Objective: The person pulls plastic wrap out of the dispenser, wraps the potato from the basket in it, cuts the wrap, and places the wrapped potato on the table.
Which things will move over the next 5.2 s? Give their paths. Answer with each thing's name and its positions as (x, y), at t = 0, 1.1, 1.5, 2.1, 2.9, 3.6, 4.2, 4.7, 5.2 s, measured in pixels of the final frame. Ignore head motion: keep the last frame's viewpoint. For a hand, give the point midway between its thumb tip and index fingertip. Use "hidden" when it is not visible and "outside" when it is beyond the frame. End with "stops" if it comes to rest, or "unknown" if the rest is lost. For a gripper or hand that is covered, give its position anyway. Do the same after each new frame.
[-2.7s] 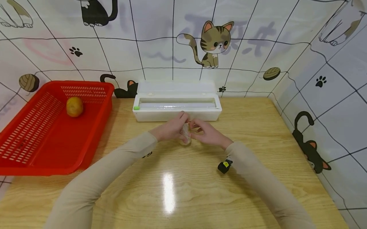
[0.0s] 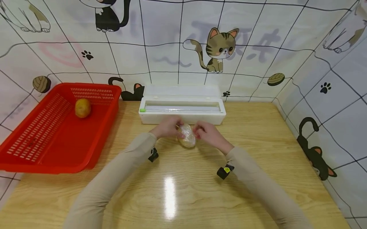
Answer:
left hand: (185, 131) (187, 130) (187, 130) (187, 136) (184, 134) (185, 139) (183, 139) (184, 137) (182, 135)
right hand: (197, 132) (190, 138) (187, 135) (188, 136) (188, 133) (191, 135) (183, 140) stops

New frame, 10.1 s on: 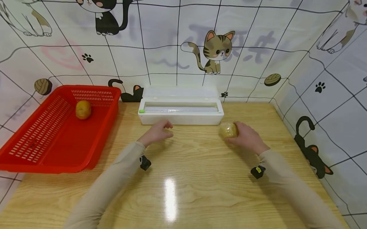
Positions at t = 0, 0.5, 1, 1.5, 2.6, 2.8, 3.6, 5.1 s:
pale potato in plastic wrap: (228, 131) (252, 122) (255, 122) hidden (258, 124) stops
left hand: (175, 132) (165, 133) (156, 132) (151, 118) (154, 109) (153, 108) (153, 107) (153, 98)
right hand: (232, 132) (255, 122) (258, 125) (253, 115) (214, 108) (213, 107) (214, 109) (217, 98)

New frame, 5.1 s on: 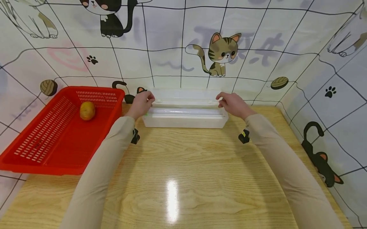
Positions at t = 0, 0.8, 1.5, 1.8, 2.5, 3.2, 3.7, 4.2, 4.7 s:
clear plastic wrap sheet: (186, 106) (186, 104) (187, 100) (187, 99) (187, 95) (187, 91) (188, 88) (188, 85) (188, 82)
left hand: (156, 100) (155, 94) (155, 89) (155, 85) (154, 77) (153, 67) (152, 61) (151, 55) (150, 46)
right hand: (221, 101) (224, 96) (227, 91) (228, 87) (230, 80) (234, 71) (235, 64) (236, 58) (240, 50)

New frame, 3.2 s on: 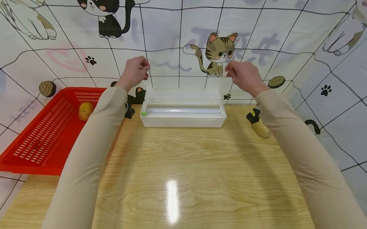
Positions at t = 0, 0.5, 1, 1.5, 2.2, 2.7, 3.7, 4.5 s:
clear plastic wrap sheet: (185, 91) (186, 87) (186, 85) (186, 81) (186, 77) (187, 74) (188, 78) (188, 99)
left hand: (151, 67) (150, 61) (148, 55) (147, 47) (145, 34) (143, 27) (143, 31) (139, 76)
right hand: (231, 70) (232, 63) (233, 58) (236, 50) (241, 38) (244, 30) (252, 36) (260, 87)

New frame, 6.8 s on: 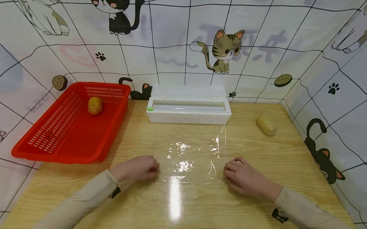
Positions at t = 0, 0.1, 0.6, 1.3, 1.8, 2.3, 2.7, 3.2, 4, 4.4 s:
left hand: (156, 175) (156, 173) (152, 153) (132, 121) (110, 109) (101, 103) (98, 103) (97, 107) (97, 104) (100, 102)
right hand: (230, 180) (230, 179) (228, 174) (227, 173) (227, 173) (227, 173) (227, 173) (227, 173) (226, 171) (226, 170)

